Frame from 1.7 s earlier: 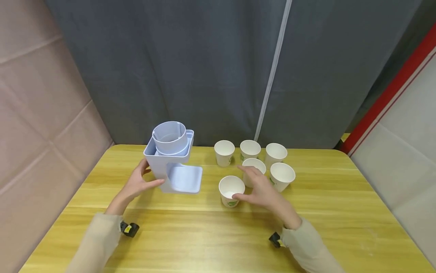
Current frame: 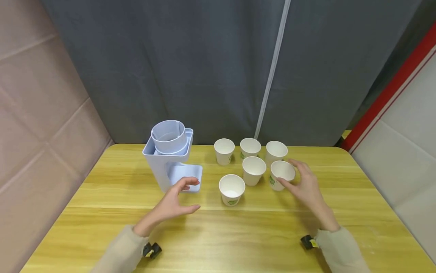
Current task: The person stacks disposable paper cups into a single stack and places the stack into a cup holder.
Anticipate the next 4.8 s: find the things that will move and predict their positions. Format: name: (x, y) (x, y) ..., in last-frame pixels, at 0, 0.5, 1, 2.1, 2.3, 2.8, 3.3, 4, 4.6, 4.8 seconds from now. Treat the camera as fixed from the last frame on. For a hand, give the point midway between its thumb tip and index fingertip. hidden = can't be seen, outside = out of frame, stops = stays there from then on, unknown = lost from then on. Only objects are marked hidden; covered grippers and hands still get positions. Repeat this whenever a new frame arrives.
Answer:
white paper cup: (281, 174) (281, 174) (281, 174) (281, 175) (281, 175) (282, 174) (284, 172) (282, 166) (257, 165) (248, 166)
left hand: (198, 195) (217, 187) (225, 187) (230, 190) stops
right hand: (286, 171) (286, 172) (285, 172) (283, 172) (283, 172) (284, 172) (286, 170) (283, 165) (257, 163) (248, 166)

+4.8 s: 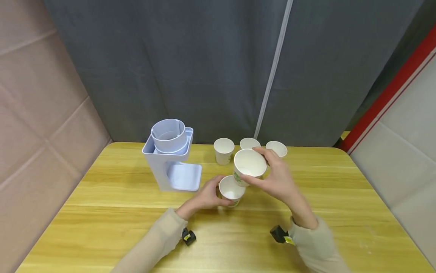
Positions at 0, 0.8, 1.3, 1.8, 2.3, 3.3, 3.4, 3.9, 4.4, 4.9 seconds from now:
white paper cup: (232, 191) (231, 197) stops
white paper cup: (249, 166) (234, 181) (232, 186) stops
right hand: (248, 165) (232, 181) (230, 186) (229, 189) (231, 186) (257, 172) (260, 170) (262, 169) (257, 169) (255, 167)

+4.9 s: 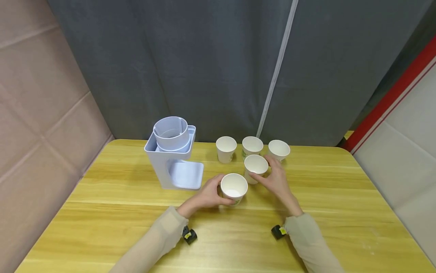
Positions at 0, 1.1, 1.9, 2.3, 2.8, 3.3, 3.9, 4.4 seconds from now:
white paper cup: (255, 168) (257, 168) (268, 174) (269, 174) (263, 172) (251, 169) (237, 173) (235, 177)
right hand: (258, 167) (258, 166) (270, 173) (272, 174) (266, 171) (251, 169) (239, 171) (235, 176)

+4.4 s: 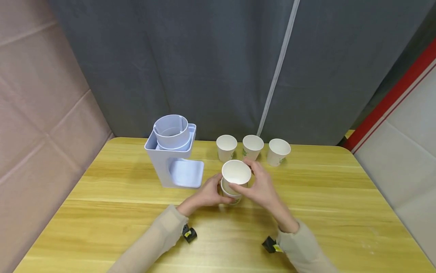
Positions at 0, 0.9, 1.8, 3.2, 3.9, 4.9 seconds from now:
right hand: (236, 175) (233, 184) (242, 179) (279, 171) (288, 160) (283, 148)

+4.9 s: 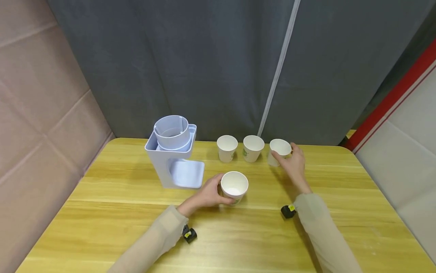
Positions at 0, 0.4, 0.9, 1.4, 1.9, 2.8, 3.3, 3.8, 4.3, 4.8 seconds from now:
white paper cup: (279, 152) (278, 151) (278, 152) (279, 154) (286, 158) (288, 170) (283, 175) (272, 170) (258, 163) (240, 167)
right hand: (283, 149) (282, 148) (282, 148) (282, 150) (289, 155) (291, 168) (286, 173) (275, 168) (259, 162) (241, 165)

